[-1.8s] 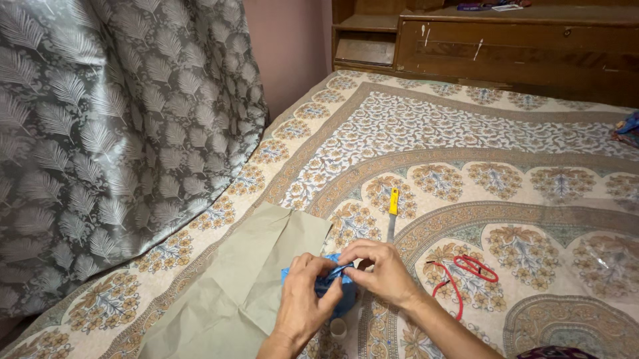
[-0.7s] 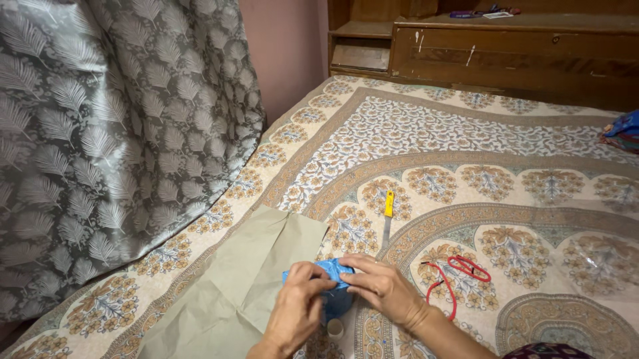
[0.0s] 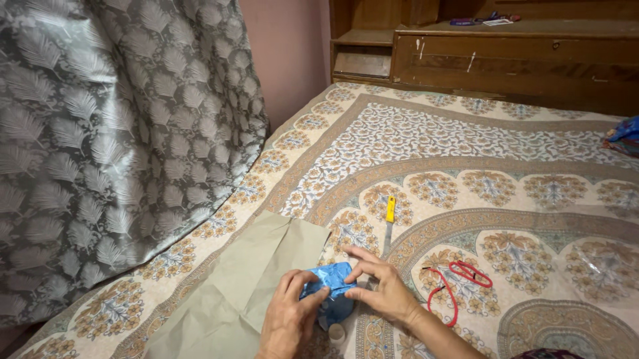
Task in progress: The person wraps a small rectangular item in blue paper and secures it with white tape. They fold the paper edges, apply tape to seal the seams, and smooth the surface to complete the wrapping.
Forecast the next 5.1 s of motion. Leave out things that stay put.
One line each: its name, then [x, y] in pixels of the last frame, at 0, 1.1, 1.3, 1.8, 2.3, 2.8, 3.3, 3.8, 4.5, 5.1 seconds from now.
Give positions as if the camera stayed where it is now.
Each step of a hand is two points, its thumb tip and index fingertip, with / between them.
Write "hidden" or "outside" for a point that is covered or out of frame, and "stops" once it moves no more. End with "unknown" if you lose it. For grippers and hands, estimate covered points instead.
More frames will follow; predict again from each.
blue paper-wrapped box: [329, 290] [311, 280] [312, 283] [311, 284] stops
left hand: [311, 310]/[327, 291] [286, 293]/[284, 254] [296, 267]/[280, 249] [302, 275]/[291, 259] [288, 277]/[290, 258] [304, 274]/[285, 263] [269, 271]/[271, 257] [281, 278]/[279, 266] [278, 280]/[280, 293] [319, 333]/[315, 329]
right hand: [346, 295]/[348, 286] [338, 284]/[339, 276] [334, 277]/[339, 281] [331, 282]/[342, 281] [333, 282]/[345, 278] [332, 279]/[341, 272] [333, 276]/[342, 267] [331, 278]/[338, 254] [328, 274]/[337, 265] [334, 282]/[328, 274]

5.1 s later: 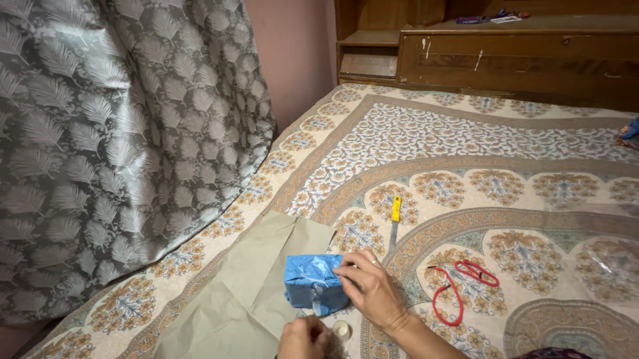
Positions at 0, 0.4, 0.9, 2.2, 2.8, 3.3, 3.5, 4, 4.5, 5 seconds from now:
blue paper-wrapped box: [316, 280] [317, 280] [314, 288] [338, 286] [354, 267] [355, 262] [353, 261] [353, 258] [336, 240] [336, 240]
white tape roll: [341, 330] [340, 328] [322, 340] [310, 273] [311, 272] [312, 274] [313, 273] [317, 271] [325, 264] [320, 263]
left hand: [328, 331]/[324, 327] [343, 332]/[343, 326] [332, 337]/[325, 326] [306, 280]/[305, 280] [300, 280]/[299, 278] [299, 284]/[299, 279] [302, 283]/[302, 279] [307, 284]/[306, 278] [310, 284]/[299, 260] [315, 280]/[312, 254]
right hand: [342, 280]/[336, 272] [349, 289]/[334, 271] [354, 288]/[343, 269] [346, 299]/[349, 280] [350, 280]/[351, 259] [346, 279]/[349, 251] [344, 277]/[346, 247] [347, 269]/[345, 251] [327, 277]/[326, 256] [329, 269]/[325, 248]

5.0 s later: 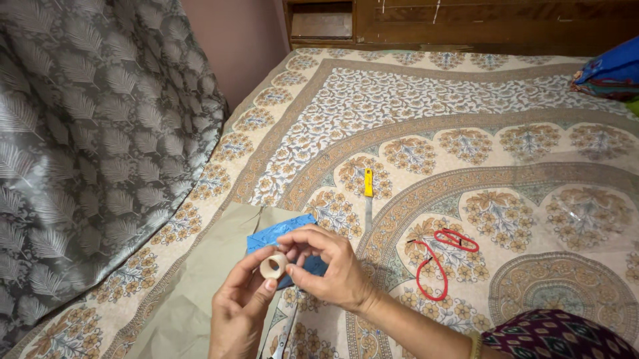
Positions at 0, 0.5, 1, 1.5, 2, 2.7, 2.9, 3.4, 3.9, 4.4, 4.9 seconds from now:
white tape roll: [274, 266] [273, 265] [266, 268] [267, 269] [272, 279] [265, 284] [271, 278] [272, 282] [267, 279] [270, 288] [272, 283]
left hand: [275, 280]/[269, 250] [275, 279]/[264, 255] [269, 277]/[259, 254] [267, 281]/[255, 258] [274, 283]/[257, 259] [264, 282]/[258, 266] [271, 283]/[267, 261] [274, 288]/[268, 269] [270, 284]/[258, 270] [273, 295]/[265, 278] [277, 291]/[267, 275]
right hand: [289, 267]/[282, 243] [285, 267]/[283, 255] [281, 272]/[284, 264] [285, 270]/[281, 264] [287, 271]/[278, 263] [275, 286]/[263, 265] [284, 277]/[273, 254] [284, 277]/[272, 258] [282, 278]/[273, 254] [279, 280]/[275, 275] [283, 275]/[282, 274]

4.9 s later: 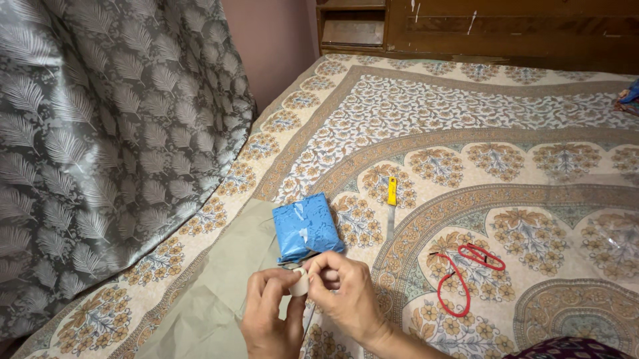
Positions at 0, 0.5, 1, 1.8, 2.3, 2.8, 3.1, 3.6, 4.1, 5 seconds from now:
white tape roll: [299, 282] [287, 278] [295, 284] [292, 279] [293, 280] [292, 277] [284, 276] [293, 282] [288, 276] [289, 284]
left hand: [303, 290]/[295, 274] [290, 286]/[282, 268] [299, 290]/[294, 277] [291, 289]/[282, 275] [294, 289]/[285, 275] [296, 284]/[283, 271] [289, 281]/[277, 270] [302, 288]/[289, 263] [301, 285]/[288, 256] [307, 289]/[290, 269]
right hand: [310, 276]/[308, 275] [303, 274]/[301, 263] [306, 274]/[309, 268] [306, 259]/[301, 263] [304, 274]/[302, 269] [311, 259]/[306, 266] [319, 247]/[302, 261] [304, 266]/[301, 263] [313, 263]/[302, 256] [302, 274]/[300, 270]

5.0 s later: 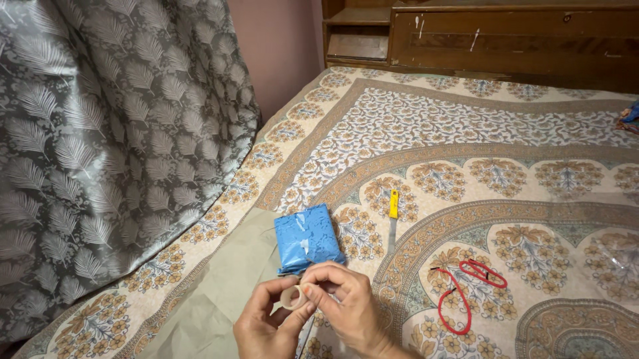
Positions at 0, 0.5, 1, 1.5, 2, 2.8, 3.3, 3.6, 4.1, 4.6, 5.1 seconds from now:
blue paper-wrapped box: [309, 238] [309, 238] [309, 238] [309, 238] [309, 238] [310, 243] [308, 253] [309, 270] [313, 271] [316, 270] [310, 270]
white tape roll: [293, 297] [294, 302] [278, 299] [293, 315] [311, 333] stops
short strip of white tape: hidden hidden [314, 281] [312, 285] [306, 292] [284, 290] [292, 286] [298, 285] [303, 254] [312, 257] [312, 262]
left hand: [310, 302]/[293, 282] [310, 309]/[294, 287] [293, 303]/[272, 285] [308, 302]/[302, 288] [302, 296]/[303, 293] [275, 293]/[279, 293] [281, 289]/[285, 290] [288, 285]/[291, 286] [296, 255]/[295, 253] [303, 260]/[304, 254] [306, 279]/[310, 267]
right hand: [306, 288]/[304, 284] [310, 290]/[307, 289] [323, 276]/[317, 272] [315, 278]/[320, 260] [307, 291]/[312, 271] [319, 216]/[328, 204] [321, 236]/[321, 220] [326, 268]/[326, 251] [324, 273]/[318, 252] [324, 272]/[317, 258] [324, 272]/[318, 258]

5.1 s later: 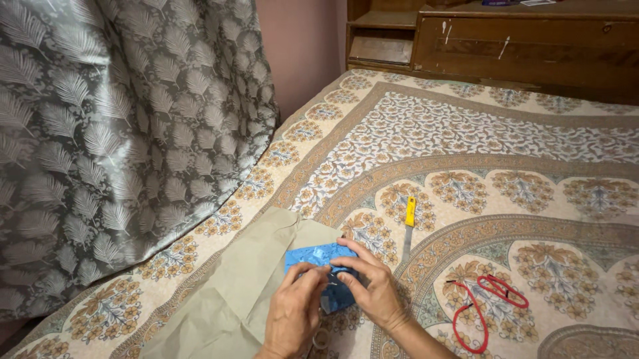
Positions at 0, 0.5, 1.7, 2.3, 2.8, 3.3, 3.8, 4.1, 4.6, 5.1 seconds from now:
blue paper-wrapped box: [326, 275] [332, 276] [329, 275] [325, 277] [327, 279] [331, 279] [326, 274] [321, 266] [331, 263] [344, 279]
short strip of white tape: [329, 267] [331, 265] [337, 264] [335, 269] [333, 273] [333, 271] [327, 273] [321, 252] [331, 281] hidden
left hand: [321, 284]/[326, 272] [322, 267]/[320, 261] [333, 279]/[334, 269] [331, 285]/[334, 272] [325, 304]/[331, 282] [329, 281]/[325, 267] [306, 291]/[287, 245] [314, 297]/[292, 252] [315, 288]/[297, 254] [340, 303]/[311, 250]
right hand: [339, 278]/[334, 264] [340, 279]/[335, 264] [343, 276]/[343, 255] [342, 280]/[334, 264] [337, 278]/[336, 264] [340, 282]/[337, 266] [343, 289]/[353, 234] [340, 293]/[358, 236] [356, 271]/[373, 227] [374, 304]/[367, 238]

